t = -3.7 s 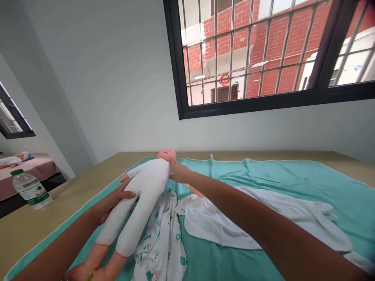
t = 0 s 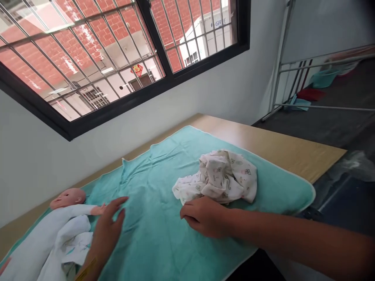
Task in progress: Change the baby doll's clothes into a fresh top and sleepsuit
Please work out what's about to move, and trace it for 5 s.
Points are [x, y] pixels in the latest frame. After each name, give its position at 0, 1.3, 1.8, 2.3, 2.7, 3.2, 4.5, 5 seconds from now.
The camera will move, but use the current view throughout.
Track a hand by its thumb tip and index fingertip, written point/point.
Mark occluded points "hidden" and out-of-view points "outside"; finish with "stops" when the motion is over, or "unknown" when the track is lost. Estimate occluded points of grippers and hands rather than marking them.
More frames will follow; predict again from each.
cream printed wrap top: [220, 178] [239, 93] [198, 169] [195, 175] [94, 169] [104, 232] [132, 217] [128, 228]
left hand: [126, 208]/[129, 200] [173, 189]/[174, 189] [181, 198]/[179, 186] [134, 186]/[136, 189] outside [108, 155]/[113, 154] [106, 225]/[104, 213] [92, 235]/[94, 233]
right hand: [189, 217]/[181, 218] [236, 50]/[245, 71] [161, 142]/[177, 147] [189, 136]/[202, 142] [8, 97]/[58, 114] [134, 223]/[133, 218] unknown

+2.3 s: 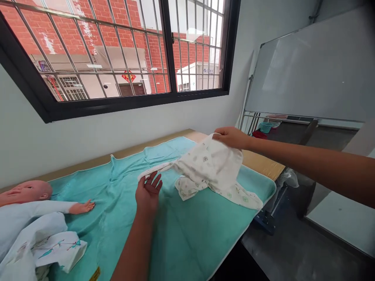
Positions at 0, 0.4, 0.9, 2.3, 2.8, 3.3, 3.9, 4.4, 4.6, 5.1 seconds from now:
cream printed wrap top: [210, 166] [149, 141] [126, 212] [130, 213] [140, 215] [168, 242] [144, 178] [154, 198] [159, 195] [162, 195]
left hand: [147, 175]/[149, 178] [23, 146]/[32, 157] [152, 135]/[150, 137] [104, 218]/[100, 205] [102, 220]/[98, 221] unknown
right hand: [211, 135]/[218, 141] [157, 73]/[162, 92] [156, 204]/[153, 202] unknown

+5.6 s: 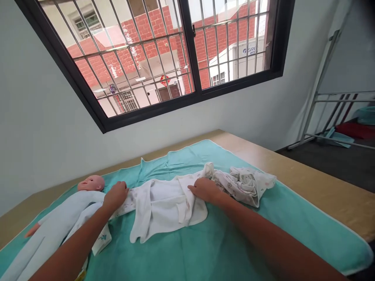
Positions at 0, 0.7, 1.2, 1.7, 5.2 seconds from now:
cream printed wrap top: [167, 205] [169, 203] [169, 202] [168, 203] [154, 221]
left hand: [134, 187]/[130, 191] [146, 238]/[150, 229] [147, 234]/[150, 228] [150, 238]/[152, 234] unknown
right hand: [191, 186]/[198, 192] [195, 208]/[205, 214] [201, 213]/[211, 216] [199, 216]/[207, 221] unknown

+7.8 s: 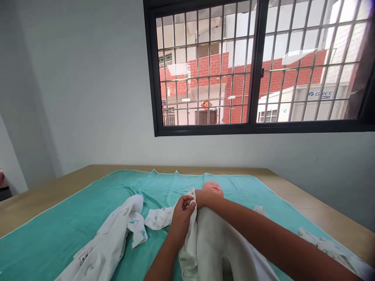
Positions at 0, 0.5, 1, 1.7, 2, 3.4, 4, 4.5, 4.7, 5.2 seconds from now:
baby doll with white cloth body: hidden hidden [208, 234] [215, 224] [215, 224] [202, 229] [197, 227] [202, 227] stops
cream printed wrap top: [189, 230] [182, 211] [189, 220] [190, 216] [188, 215] [221, 250] [227, 230] [238, 230] [237, 230] [233, 229]
left hand: [196, 202]/[194, 199] [195, 202]/[197, 203] [193, 208]/[198, 193] [238, 219]/[243, 218] [252, 222]/[250, 209] [225, 209]/[225, 206] [211, 201]/[214, 200] [238, 223]/[227, 211] [238, 219]/[229, 209] [233, 216]/[227, 206]

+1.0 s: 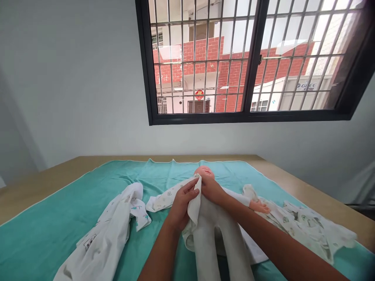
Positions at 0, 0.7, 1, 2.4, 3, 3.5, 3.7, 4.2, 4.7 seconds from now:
baby doll with white cloth body: [212, 212] [217, 204] [217, 204] [206, 209] [201, 208] [206, 208] [205, 207] [206, 208] [202, 207]
cream printed wrap top: [190, 203] [191, 200] [189, 199] [219, 226] [225, 208] [234, 208] [234, 207] [231, 207] [213, 199]
left hand: [199, 190]/[202, 177] [238, 198]/[242, 196] [249, 200]/[246, 189] [225, 191]/[225, 188] [211, 185]/[214, 184] [236, 201]/[225, 193] [236, 198]/[228, 190] [231, 196]/[225, 188] [215, 182]/[210, 179]
right hand: [195, 182]/[193, 181] [234, 185]/[230, 183] [245, 184]/[241, 184] [234, 202]/[239, 200] [256, 183]/[259, 188] [254, 180]/[255, 185] [250, 178]/[251, 184] [244, 180]/[246, 186] [224, 194]/[223, 191]

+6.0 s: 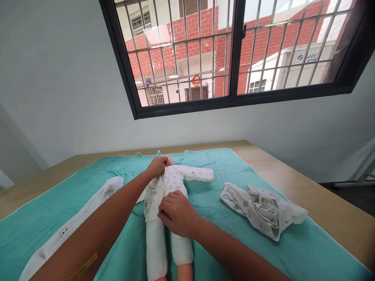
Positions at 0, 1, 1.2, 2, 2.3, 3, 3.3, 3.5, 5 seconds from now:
cream printed wrap top: [169, 185] [167, 183] [162, 183] [158, 180] [166, 178] [156, 180] [153, 180] [151, 180] [131, 190]
cream printed baby pants: [265, 209] [265, 209] [265, 209] [265, 209] [265, 209] [265, 209] [250, 206] [252, 207] [179, 186]
left hand: [164, 165]/[168, 168] [155, 172]/[157, 172] [153, 179]/[155, 180] [157, 190]/[160, 189] [168, 207]/[174, 195] [155, 196]/[164, 189] unknown
right hand: [161, 214]/[162, 215] [166, 204]/[164, 203] [165, 203]/[164, 194] [168, 182]/[177, 187] [178, 177]/[183, 181] [209, 180]/[206, 179] [260, 191]/[258, 191] [268, 195]/[275, 201] [193, 184]/[190, 173]

